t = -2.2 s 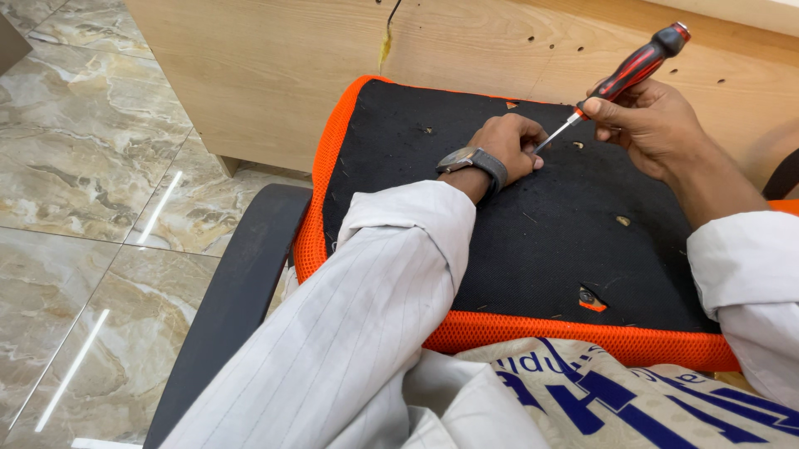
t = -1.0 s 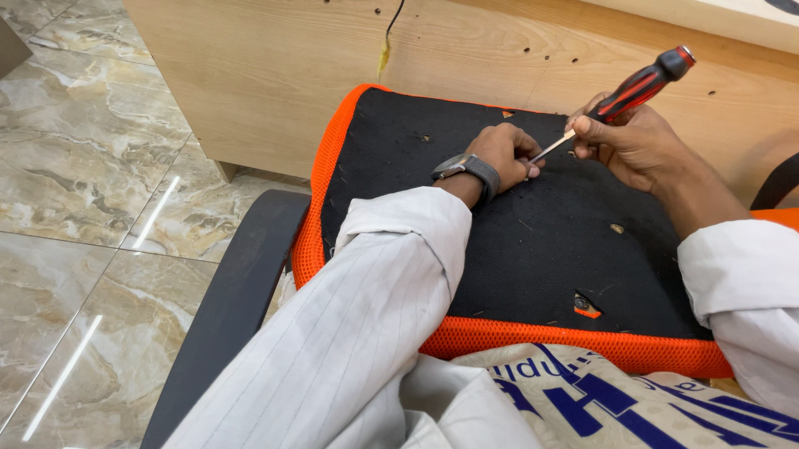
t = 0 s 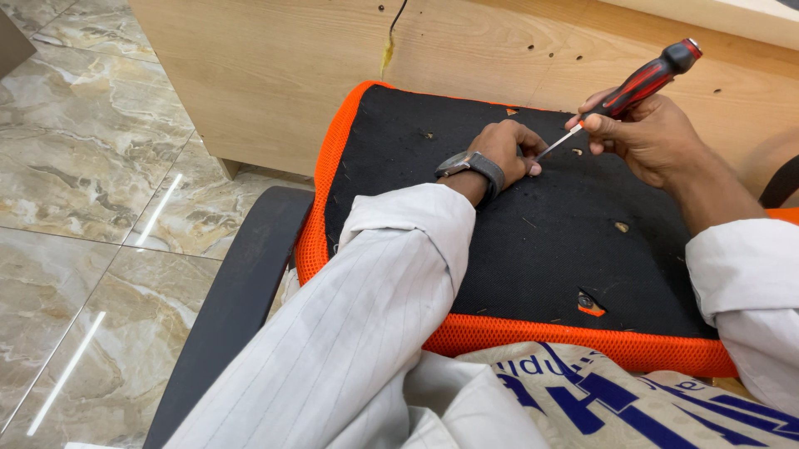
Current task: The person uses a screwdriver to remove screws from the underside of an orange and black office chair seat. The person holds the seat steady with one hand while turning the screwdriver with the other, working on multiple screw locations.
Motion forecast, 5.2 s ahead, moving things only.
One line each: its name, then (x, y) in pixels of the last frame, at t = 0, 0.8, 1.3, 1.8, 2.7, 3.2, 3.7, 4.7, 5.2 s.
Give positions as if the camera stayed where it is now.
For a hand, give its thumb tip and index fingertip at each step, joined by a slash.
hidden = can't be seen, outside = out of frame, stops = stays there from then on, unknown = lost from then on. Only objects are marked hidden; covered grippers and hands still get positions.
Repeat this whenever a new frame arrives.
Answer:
right hand: (588, 118)/(586, 109) (588, 110)/(587, 112) (589, 106)/(586, 108) (588, 115)/(587, 112) (606, 122)/(591, 97) (601, 116)/(591, 89) (606, 112)/(598, 89) (606, 114)/(595, 89) (609, 122)/(597, 89)

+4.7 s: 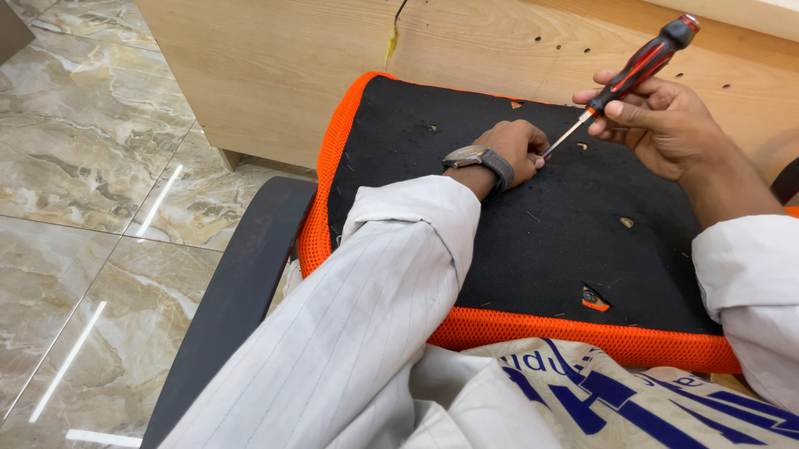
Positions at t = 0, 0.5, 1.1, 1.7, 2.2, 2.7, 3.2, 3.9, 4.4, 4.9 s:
right hand: (614, 107)/(603, 81) (617, 115)/(605, 80) (611, 103)/(604, 84) (603, 107)/(602, 96) (606, 104)/(601, 81) (600, 103)/(596, 88) (622, 87)/(622, 71) (619, 101)/(617, 65) (622, 97)/(617, 72) (613, 106)/(615, 67)

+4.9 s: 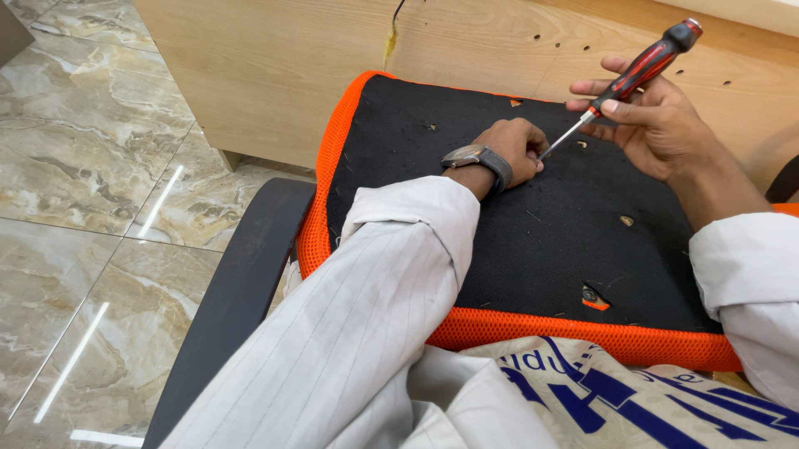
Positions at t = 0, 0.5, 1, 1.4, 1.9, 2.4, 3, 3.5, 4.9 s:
left hand: (536, 166)/(544, 160) (536, 165)/(544, 154) (545, 162)/(547, 155) (545, 162)/(547, 154) (550, 166)/(545, 158) (546, 167)/(551, 153) (546, 165)/(551, 150) (546, 152)/(560, 137) (552, 159)/(552, 148)
right hand: (611, 105)/(613, 67) (612, 111)/(603, 73) (606, 103)/(595, 81) (585, 92)/(589, 82) (588, 89)/(587, 96) (615, 75)/(610, 73) (623, 95)/(617, 73) (617, 90)/(611, 65) (609, 75)/(603, 73)

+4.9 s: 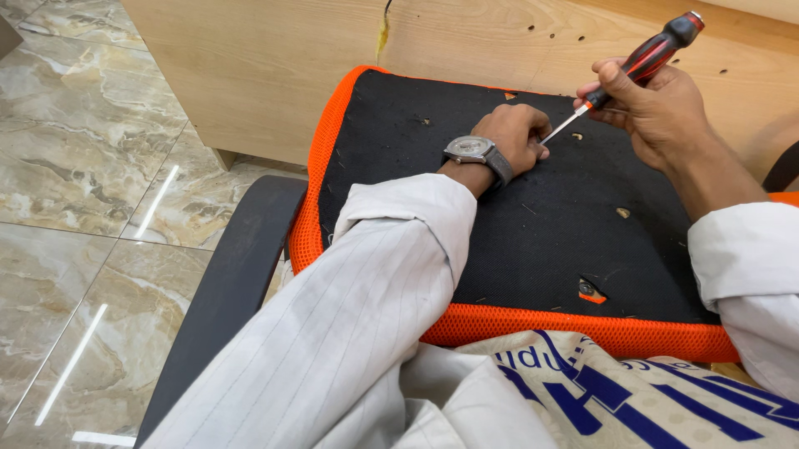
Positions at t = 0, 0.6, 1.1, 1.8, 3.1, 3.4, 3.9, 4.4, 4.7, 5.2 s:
red and black screwdriver: (623, 76) (619, 82) (618, 83) (604, 65) (611, 74) (622, 81) (623, 87) (616, 82) (611, 73) (626, 92)
left hand: (547, 152)/(547, 141) (533, 155)/(543, 140) (534, 160)/(541, 146) (537, 148)/(542, 141) (531, 152)/(537, 148) (533, 154)/(541, 146) (536, 160)/(538, 150) (540, 163)/(536, 141) (543, 168)/(533, 148) (540, 157)/(541, 152)
right hand: (603, 65)/(597, 64) (596, 99)/(584, 89) (586, 103)/(572, 91) (592, 97)/(584, 68) (560, 110)/(552, 99) (576, 106)/(563, 104) (580, 110)/(560, 110) (574, 93)/(559, 103) (566, 93)/(557, 106) (597, 115)/(589, 76)

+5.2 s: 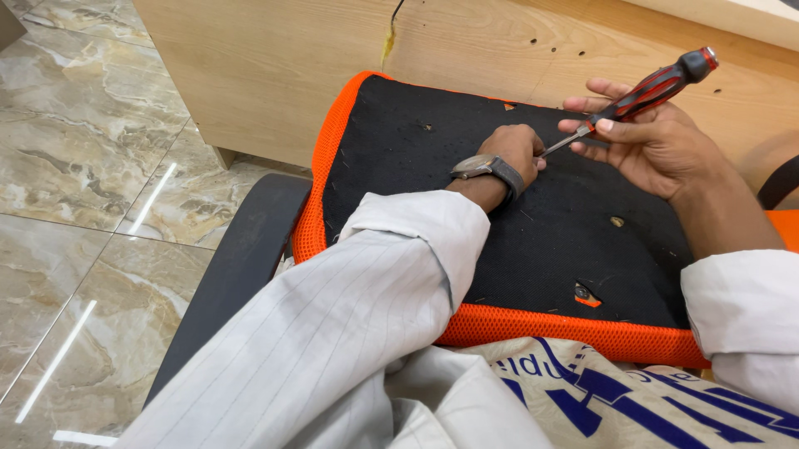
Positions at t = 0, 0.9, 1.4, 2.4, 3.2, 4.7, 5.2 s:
right hand: (601, 124)/(594, 86) (587, 105)/(590, 109) (595, 113)/(603, 79) (609, 128)/(609, 95) (594, 113)/(595, 107) (588, 115)/(588, 114) (590, 112)/(591, 113)

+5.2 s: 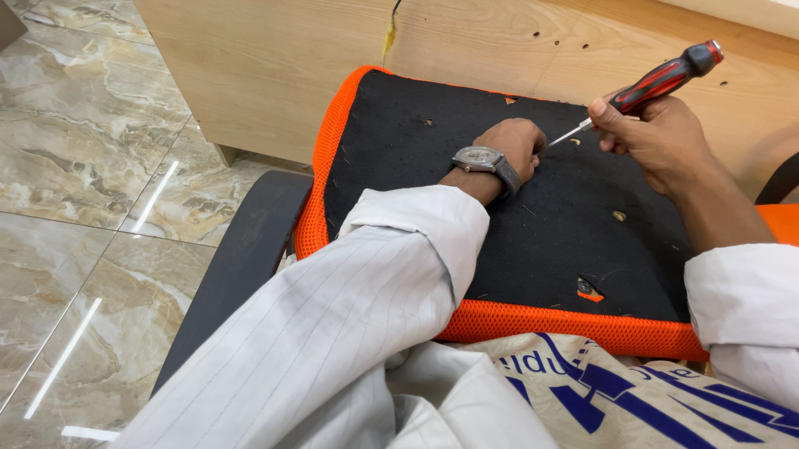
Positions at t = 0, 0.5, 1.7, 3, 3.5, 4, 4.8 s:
right hand: (592, 105)/(593, 107) (598, 111)/(592, 104) (597, 106)/(596, 103) (602, 123)/(596, 89) (600, 124)/(589, 92) (595, 126)/(584, 90) (590, 114)/(588, 89)

